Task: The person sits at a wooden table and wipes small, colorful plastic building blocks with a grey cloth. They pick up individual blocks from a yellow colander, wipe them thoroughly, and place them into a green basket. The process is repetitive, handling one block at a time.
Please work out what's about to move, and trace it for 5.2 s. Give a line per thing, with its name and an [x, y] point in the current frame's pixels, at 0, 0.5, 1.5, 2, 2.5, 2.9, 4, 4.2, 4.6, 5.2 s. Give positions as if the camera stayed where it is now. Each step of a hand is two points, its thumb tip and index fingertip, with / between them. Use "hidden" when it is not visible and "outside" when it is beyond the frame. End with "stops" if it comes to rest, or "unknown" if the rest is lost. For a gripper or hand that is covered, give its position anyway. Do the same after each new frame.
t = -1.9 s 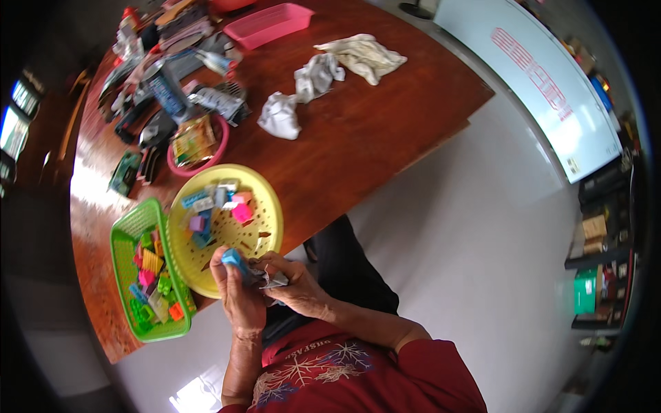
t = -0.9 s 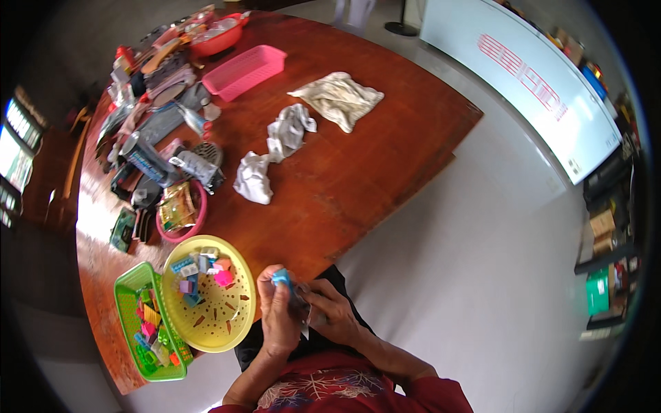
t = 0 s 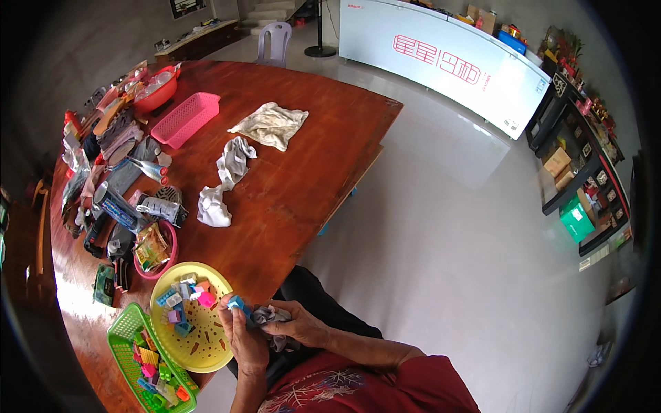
grey cloth: [272, 317] [269, 315] [269, 312] [262, 314] [263, 315] [278, 308] [239, 324] [237, 307] [244, 300] [242, 298]
light blue building block: [237, 305] [245, 307] [237, 300] [227, 309] [135, 361] [133, 353] stops
white building block: [174, 299] [174, 299] [174, 299] [174, 299] [174, 299] [174, 299] [228, 322] hidden hidden hidden
left hand: [235, 310]/[233, 299] [246, 314]/[242, 302] [244, 303]/[237, 293] [235, 312]/[229, 301] [143, 360]/[128, 353] [156, 323]/[142, 314] [231, 320]/[236, 318] [233, 316]/[237, 314] [238, 314]/[242, 313] [235, 308]/[236, 298]
right hand: [265, 327]/[253, 314] [256, 323]/[252, 317] [266, 320]/[262, 297] [256, 330]/[245, 315] [261, 301]/[256, 307] [275, 306]/[268, 297] [232, 322]/[225, 312] [234, 313]/[224, 296] [239, 306]/[233, 289] [241, 299]/[234, 283]

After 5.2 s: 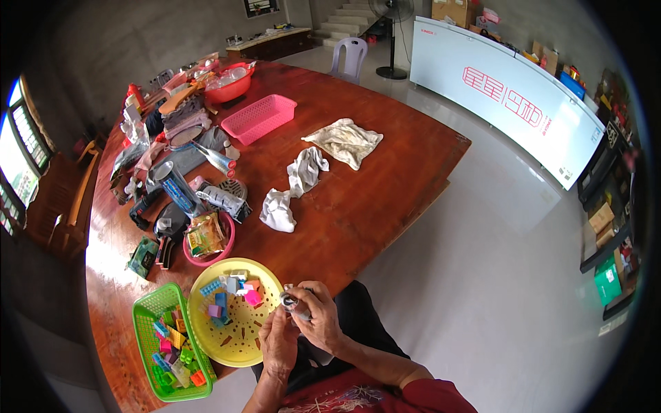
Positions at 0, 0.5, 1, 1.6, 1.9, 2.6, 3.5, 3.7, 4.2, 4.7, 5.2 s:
grey cloth: [296, 306] [307, 312] [295, 320] [300, 318] [310, 320] [304, 316] [305, 315] [304, 302] [302, 323] [296, 337] [295, 327]
white building block: hidden hidden hidden [281, 310] [290, 317] [284, 310] [286, 317] [290, 321] [284, 322] [266, 315] [271, 318]
left hand: [286, 313]/[289, 304] [296, 322]/[286, 309] [293, 321]/[284, 309] [285, 319]/[284, 304] [292, 327]/[289, 313] [284, 320]/[279, 312] [288, 327]/[288, 316] [291, 329]/[286, 317] [288, 330]/[284, 319] [265, 322]/[268, 313] [266, 325]/[269, 319]
right hand: [294, 306]/[293, 290] [301, 313]/[299, 302] [291, 318]/[291, 309] [298, 318]/[294, 305] [303, 320]/[303, 312] [298, 316]/[294, 304] [297, 310]/[296, 307] [300, 293]/[300, 286] [303, 325]/[292, 318] [296, 339]/[288, 325] [288, 333]/[281, 320]

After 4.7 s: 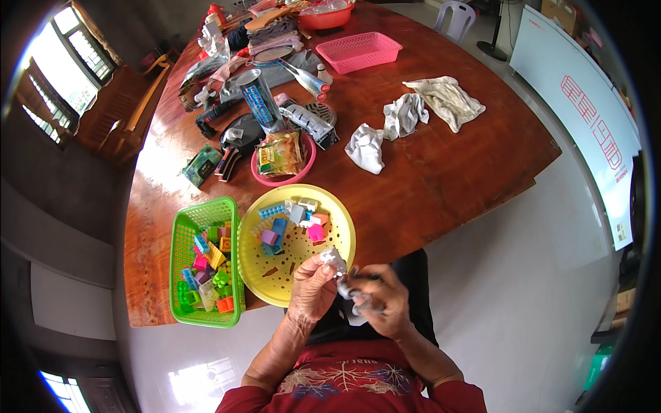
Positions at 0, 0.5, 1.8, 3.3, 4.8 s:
grey cloth: [356, 293] [360, 282] [362, 288] [366, 278] [380, 283]
white building block: [330, 258] [336, 263] [343, 274] [348, 266] [365, 274]
left hand: [328, 266]/[334, 257] [328, 270]/[333, 263] [347, 283]/[341, 278] [347, 273]/[347, 261] [360, 286]/[359, 275]
right hand: [355, 295]/[353, 278] [349, 286]/[349, 270] [351, 284]/[356, 273] [359, 282]/[361, 269] [369, 277]/[369, 271]

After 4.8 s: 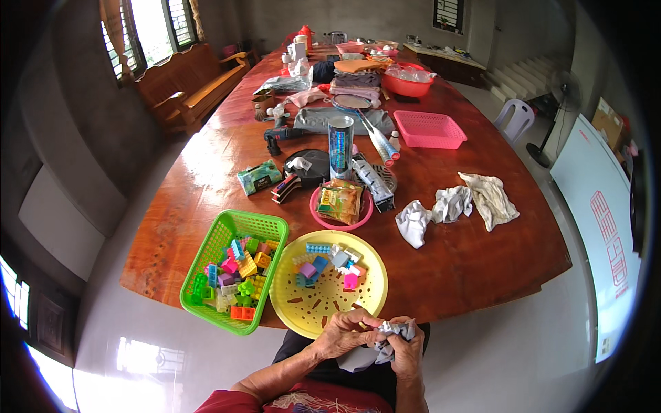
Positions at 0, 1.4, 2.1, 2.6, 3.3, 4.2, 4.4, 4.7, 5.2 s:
grey cloth: [395, 339] [391, 340] [392, 337] [391, 339] [387, 337] [424, 340] [421, 342] [418, 344] [379, 324]
white building block: [386, 327] [386, 317] [381, 317] [382, 320] [378, 315] [285, 290] [267, 283] [243, 274] [243, 274]
purple building block: [308, 271] [308, 271] [308, 271] [308, 271] [308, 271] [308, 271] [308, 271] [307, 269] [361, 301]
left hand: [379, 336]/[381, 327] [377, 321]/[377, 313] [376, 324]/[375, 317] [380, 328]/[377, 319] [371, 320]/[372, 314] [251, 280]/[244, 263] [272, 282]/[262, 261] [307, 277]/[306, 263] [351, 306]/[357, 297]
right hand: [387, 331]/[389, 326] [376, 340]/[383, 327] [378, 340]/[390, 325] [378, 340]/[387, 327] [376, 336]/[393, 326] [430, 331]/[430, 324] [429, 332]/[429, 325] [423, 335]/[424, 328] [370, 325]/[383, 311]

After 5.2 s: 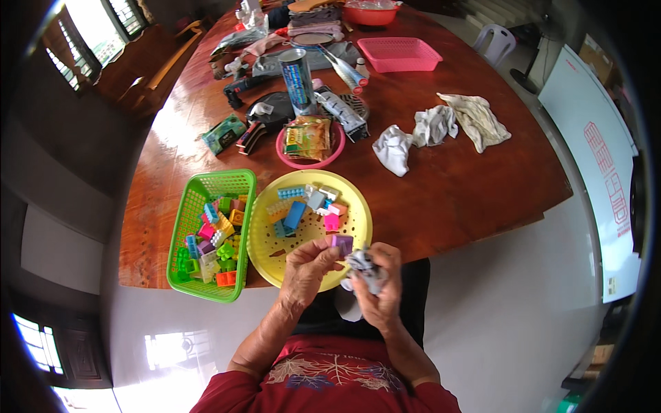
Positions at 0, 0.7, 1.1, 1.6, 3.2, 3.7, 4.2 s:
grey cloth: [365, 269] [356, 266] [370, 269] [372, 274] [428, 247] [385, 276] [399, 263]
purple building block: [343, 245] [344, 254] [354, 270] [354, 265] [334, 264] [363, 262] [369, 263]
left hand: [333, 252]/[338, 240] [344, 263]/[346, 252] [349, 278]/[354, 266] [352, 266]/[359, 257] [324, 258]/[334, 246] [368, 269]/[367, 255] [364, 271]/[361, 260]
right hand: [356, 272]/[367, 254] [348, 268]/[355, 245] [374, 250]/[368, 252] [368, 270]/[367, 258] [437, 254]/[446, 230] [374, 281]/[381, 269] [403, 257]/[408, 239]

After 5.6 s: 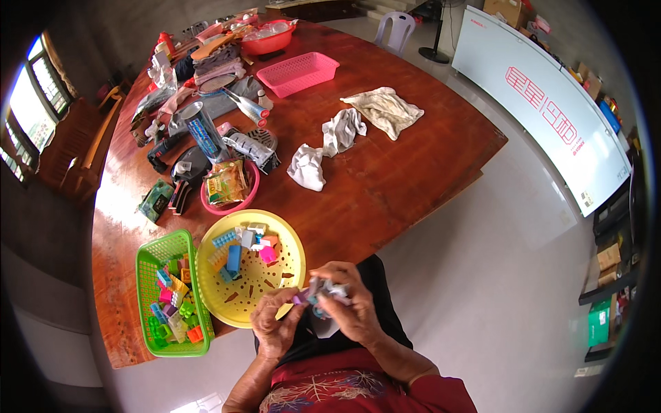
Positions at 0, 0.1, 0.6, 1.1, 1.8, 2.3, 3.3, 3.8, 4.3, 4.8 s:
grey cloth: [326, 294] [312, 299] [321, 302] [327, 296] [328, 300] [327, 298] [318, 293] [292, 283] [293, 296] [301, 304]
purple building block: [301, 298] [300, 297] [298, 292] [308, 299] hidden hidden [167, 308] stops
long blue building block: [233, 258] [233, 258] [233, 258] [233, 258] [233, 258] [233, 258] [252, 269] [285, 297] [284, 302] [289, 313]
left hand: [303, 304]/[292, 289] [305, 308]/[291, 294] [311, 312]/[301, 296] [314, 312]/[305, 291] [318, 310]/[307, 286] [183, 305]/[177, 293] [247, 278]/[249, 267] [287, 307]/[284, 289] [284, 307]/[284, 290] [280, 313]/[282, 301]
right hand: [321, 296]/[319, 275] [305, 300]/[304, 279] [314, 301]/[316, 287] [319, 291]/[324, 276] [324, 292]/[324, 282] [321, 288]/[324, 281] [314, 286]/[313, 278] [279, 275]/[284, 275] [283, 290]/[280, 281] [290, 300]/[283, 299]

